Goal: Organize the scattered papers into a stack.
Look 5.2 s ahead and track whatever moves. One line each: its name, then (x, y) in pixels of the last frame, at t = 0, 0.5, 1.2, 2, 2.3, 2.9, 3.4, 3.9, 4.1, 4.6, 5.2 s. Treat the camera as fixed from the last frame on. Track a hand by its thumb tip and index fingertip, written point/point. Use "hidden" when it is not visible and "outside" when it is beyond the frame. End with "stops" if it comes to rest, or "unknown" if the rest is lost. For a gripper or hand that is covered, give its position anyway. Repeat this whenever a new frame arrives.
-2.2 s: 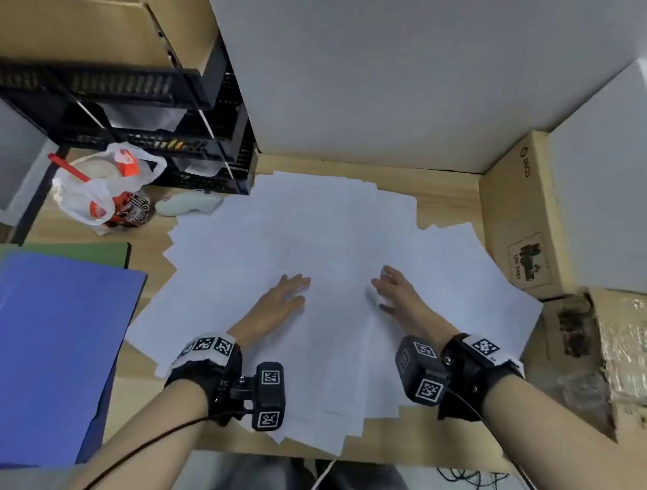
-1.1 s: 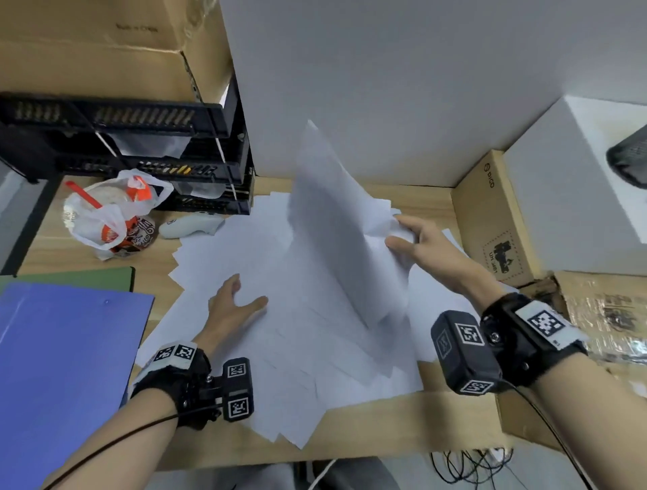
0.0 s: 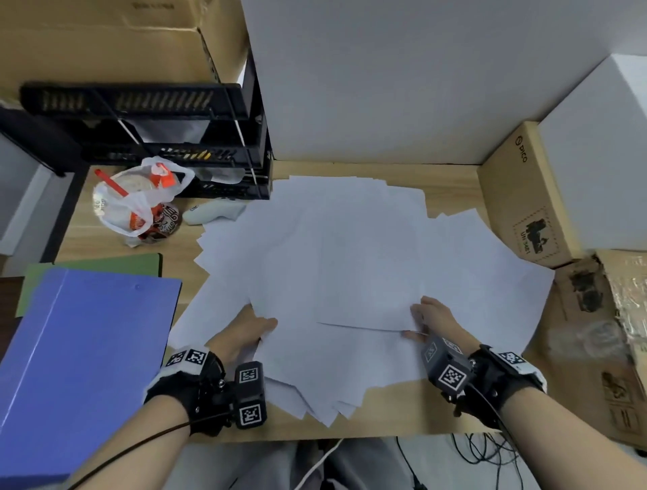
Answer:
stack of white paper sheets: (344, 298) (352, 318) (356, 245) (345, 215) (356, 210) (410, 273) (360, 299) (379, 296) (365, 306) (377, 262) (359, 192)
left hand: (275, 322)/(276, 312) (281, 297)/(282, 286) (324, 274)/(320, 270) (303, 227)/(297, 205) (320, 222)/(315, 206) (278, 250)/(281, 239) (297, 296)/(291, 279) (311, 303)/(307, 305) (321, 295)/(314, 284) (345, 256)/(347, 244) (316, 229)/(306, 209)
right hand: (414, 315)/(413, 308) (427, 307)/(409, 300) (399, 272)/(394, 260) (408, 232)/(409, 205) (407, 222)/(405, 196) (450, 258)/(448, 264) (405, 298)/(412, 292) (430, 302)/(425, 300) (415, 315)/(407, 304) (411, 259)/(419, 249) (408, 215)/(403, 197)

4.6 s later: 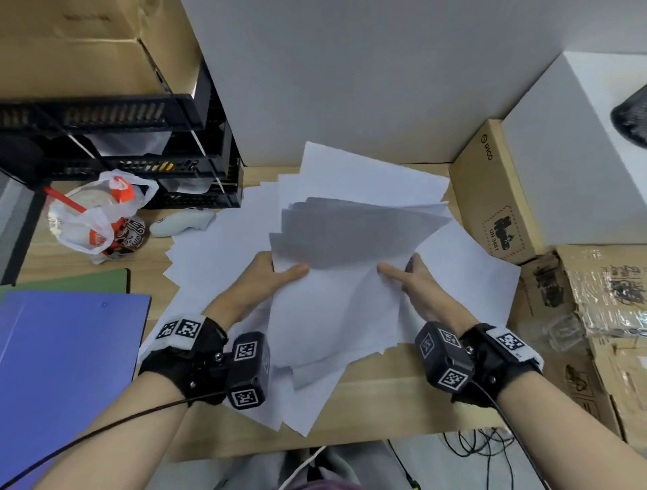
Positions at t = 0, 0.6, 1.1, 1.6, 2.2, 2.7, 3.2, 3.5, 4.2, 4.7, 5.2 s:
stack of white paper sheets: (344, 268) (312, 202) (298, 240) (295, 252) (328, 308) (344, 308) (342, 315) (340, 314) (299, 295) (307, 347) (309, 187)
left hand: (309, 265)/(311, 252) (269, 241)/(258, 222) (252, 239)/(248, 219) (256, 252)/(250, 235) (207, 345)/(198, 319) (290, 340)/(290, 316) (241, 272)/(209, 284) (246, 260)/(241, 261) (222, 240)/(221, 224) (264, 297)/(261, 300) (254, 197)/(240, 178)
right hand: (378, 263)/(387, 252) (363, 223)/(358, 204) (369, 234)/(356, 211) (354, 257)/(341, 233) (372, 298)/(369, 307) (385, 299)/(378, 302) (379, 309)/(373, 307) (378, 307)/(371, 303) (371, 306)/(372, 314) (355, 307)/(355, 308) (357, 215)/(353, 188)

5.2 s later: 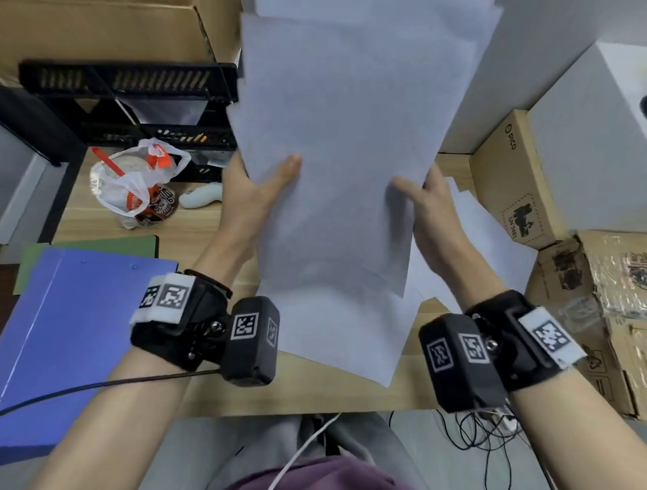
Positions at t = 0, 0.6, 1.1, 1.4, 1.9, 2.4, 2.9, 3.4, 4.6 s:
stack of white paper sheets: (349, 152) (335, 184) (326, 221) (342, 149) (334, 240) (330, 221) (333, 235) (336, 236) (333, 251)
left hand: (298, 157)/(285, 138) (305, 199)/(293, 185) (286, 220)/(283, 217) (283, 158)/(270, 137) (289, 252)/(288, 228) (281, 253)/(279, 222) (277, 229)/(278, 189) (280, 234)/(281, 203) (278, 261)/(288, 249)
right hand: (391, 182)/(389, 156) (387, 209)/(375, 190) (372, 222)/(368, 211) (397, 167)/(390, 153) (378, 250)/(371, 233) (377, 261)/(370, 241) (387, 258)/(375, 237) (397, 225)/(391, 208) (373, 254)/(366, 253)

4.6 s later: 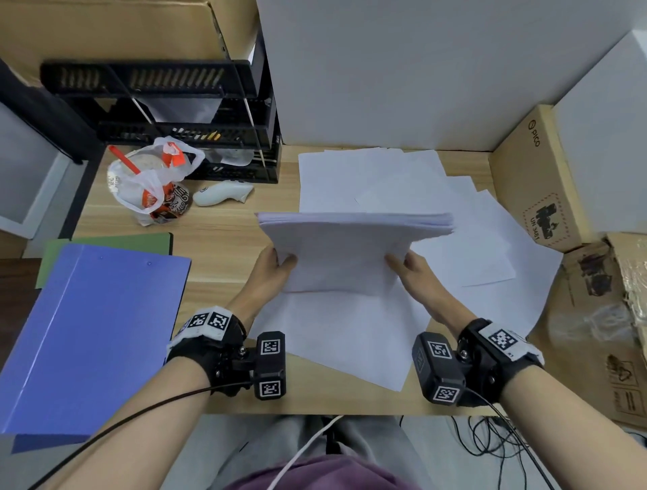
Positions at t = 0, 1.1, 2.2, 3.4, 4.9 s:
stack of white paper sheets: (346, 251) (204, 303) (202, 297) stops
bunch of white paper sheets: hidden (344, 261) (367, 248) (362, 312) (373, 313)
left hand: (290, 260)/(300, 248) (239, 281)/(241, 260) (327, 243)/(322, 250) (305, 288)/(299, 276) (327, 279)/(337, 279)
right hand: (387, 254)/(380, 253) (350, 292)/(345, 285) (434, 328)/(435, 325) (407, 309)/(418, 325) (404, 288)/(391, 287)

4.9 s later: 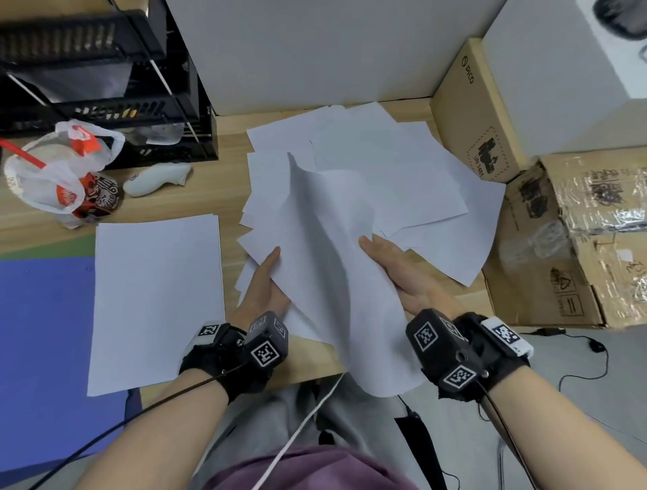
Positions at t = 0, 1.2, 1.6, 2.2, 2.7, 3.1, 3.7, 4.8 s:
bunch of white paper sheets: (334, 273) (348, 260) (334, 207) (330, 271) (324, 143) (376, 267) (385, 292) (291, 254)
right hand: (360, 241)/(346, 243) (379, 254)/(349, 238) (397, 211)/(381, 206) (374, 219)/(356, 232) (374, 149)/(363, 134) (417, 254)/(413, 249) (418, 275)/(419, 273) (331, 201)/(333, 193)

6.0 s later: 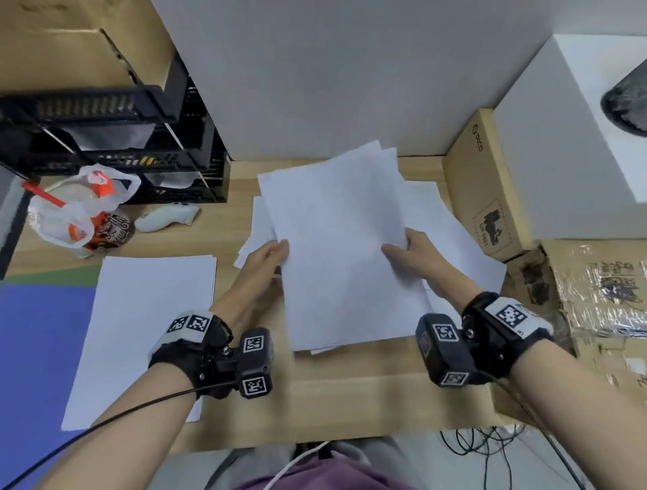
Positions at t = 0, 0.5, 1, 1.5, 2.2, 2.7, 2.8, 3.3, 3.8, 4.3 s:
bunch of white paper sheets: (342, 248) (348, 272) (339, 270) (351, 299) (334, 282) (333, 286) (334, 290) (321, 279) (307, 217) (310, 251)
left hand: (289, 243)/(296, 246) (270, 264)/(259, 253) (282, 275)/(263, 264) (282, 288)/(277, 282) (234, 311)/(233, 306) (229, 313)/(232, 307) (228, 314)/(231, 308) (229, 275)/(235, 279) (257, 243)/(249, 216) (268, 257)/(264, 241)
right hand: (383, 245)/(380, 238) (391, 259)/(391, 238) (381, 247)/(392, 233) (385, 288)/(377, 285) (336, 272)/(344, 233) (337, 253)/(334, 229) (337, 257)/(331, 236) (349, 243)/(351, 246) (352, 234)/(351, 214) (357, 287)/(348, 262)

